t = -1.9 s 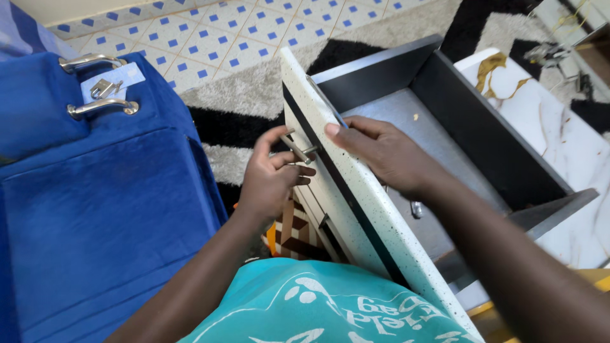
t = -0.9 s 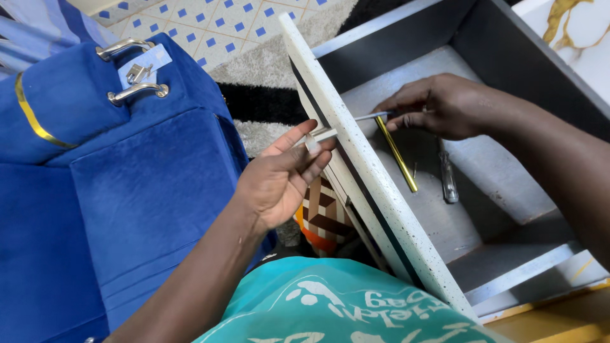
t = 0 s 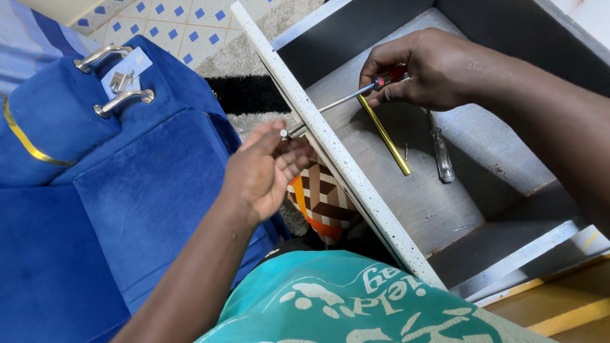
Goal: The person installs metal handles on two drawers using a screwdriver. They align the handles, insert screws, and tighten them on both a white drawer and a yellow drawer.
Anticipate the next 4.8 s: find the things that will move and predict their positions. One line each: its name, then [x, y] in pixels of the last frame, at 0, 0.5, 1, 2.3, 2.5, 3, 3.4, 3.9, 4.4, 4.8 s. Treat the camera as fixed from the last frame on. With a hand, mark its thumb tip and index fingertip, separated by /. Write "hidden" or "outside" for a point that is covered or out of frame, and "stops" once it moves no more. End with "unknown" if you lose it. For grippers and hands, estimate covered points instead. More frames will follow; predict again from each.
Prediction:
silver metal bar handle: [286, 136] [294, 157] [260, 164] outside outside outside outside outside outside outside
red-handled screwdriver: [372, 88] [370, 84] [370, 70] outside outside outside outside stops
left hand: [276, 129]/[287, 126] [289, 129]/[302, 144] [237, 134]/[259, 125] outside outside outside outside outside outside outside
right hand: [376, 100]/[368, 88] [371, 98]/[366, 87] [378, 81]/[371, 72] outside outside [499, 331]/[499, 317] outside outside outside outside

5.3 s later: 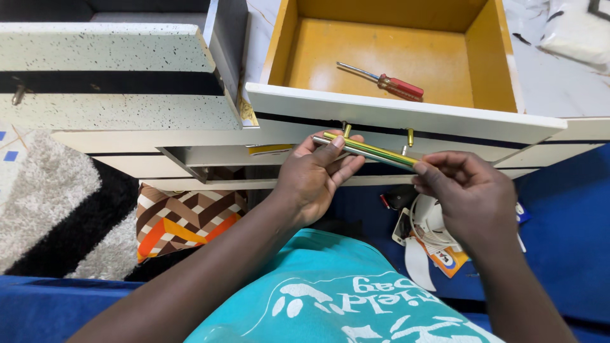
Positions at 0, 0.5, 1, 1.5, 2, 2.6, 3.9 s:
silver metal bar handle: [364, 154] [363, 148] [349, 139] [347, 143] [401, 157] [385, 158] [385, 151]
gold metal bar handle: [373, 150] [380, 63] hidden hidden hidden hidden hidden
left hand: [337, 136]/[341, 137] [327, 124]/[331, 131] [312, 116]/[318, 120] [343, 115]/[339, 111] [345, 132]/[345, 129] [341, 140]/[347, 146] [340, 139]/[344, 134]
right hand: [422, 166]/[424, 159] [462, 62]/[459, 65] [381, 101]/[380, 97] [386, 156]/[386, 145] [407, 160]/[402, 153] [395, 159]/[387, 158] [400, 151]/[391, 150]

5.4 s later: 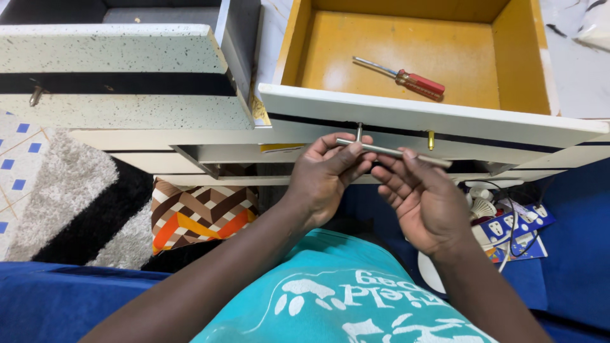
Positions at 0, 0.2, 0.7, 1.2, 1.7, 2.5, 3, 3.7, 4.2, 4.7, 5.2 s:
silver metal bar handle: [393, 152] [380, 158] [360, 155] [358, 156] [347, 150] [420, 130] [436, 148] [390, 154] [348, 155] [342, 147] [335, 139]
left hand: [353, 145]/[352, 139] [360, 147]/[358, 139] [352, 143]/[353, 130] [358, 113]/[381, 88] [366, 112]/[383, 96] [372, 160]/[399, 86] [381, 156]/[400, 79] [378, 156]/[396, 87] [397, 142]/[389, 84] [387, 130]/[389, 158] [369, 153]/[370, 166]
right hand: [414, 155]/[396, 154] [413, 170]/[411, 167] [355, 149]/[369, 137] [363, 142]/[374, 140] [382, 142]/[376, 140] [390, 140]/[387, 138] [385, 147]/[363, 151] [396, 144]/[391, 143] [374, 142]/[364, 144] [409, 143]/[379, 137] [378, 130]/[362, 139]

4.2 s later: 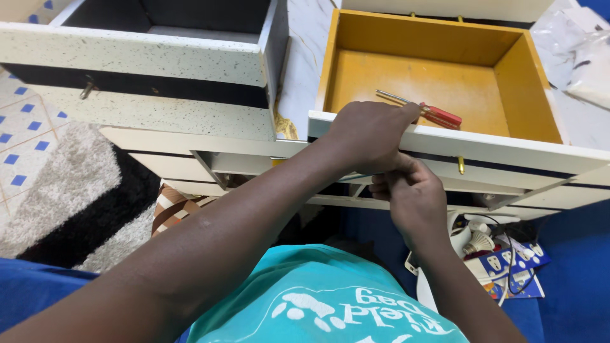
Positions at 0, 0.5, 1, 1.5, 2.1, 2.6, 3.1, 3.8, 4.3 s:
silver metal bar handle: [367, 175] [362, 168] [357, 160] [357, 160] [357, 143] [369, 138] [355, 143] [382, 136] [360, 138]
red-handled screwdriver: [422, 110] [422, 110] [422, 110] [422, 110] [417, 54] [445, 44] [410, 104] [412, 60] [401, 68]
left hand: [416, 167]/[411, 116] [425, 153]/[419, 178] [389, 174]/[386, 187] [391, 154]/[407, 162] [391, 144]/[394, 154] [400, 140]/[393, 157] [393, 135]/[397, 152] [405, 130]/[394, 140] [399, 135]/[399, 153]
right hand: [393, 166]/[383, 166] [423, 170]/[397, 161] [397, 155]/[381, 162] [443, 93]/[446, 79] [432, 65]/[419, 63] [407, 37]/[394, 46] [396, 113]/[381, 119] [399, 46]/[395, 59] [399, 43]/[391, 56]

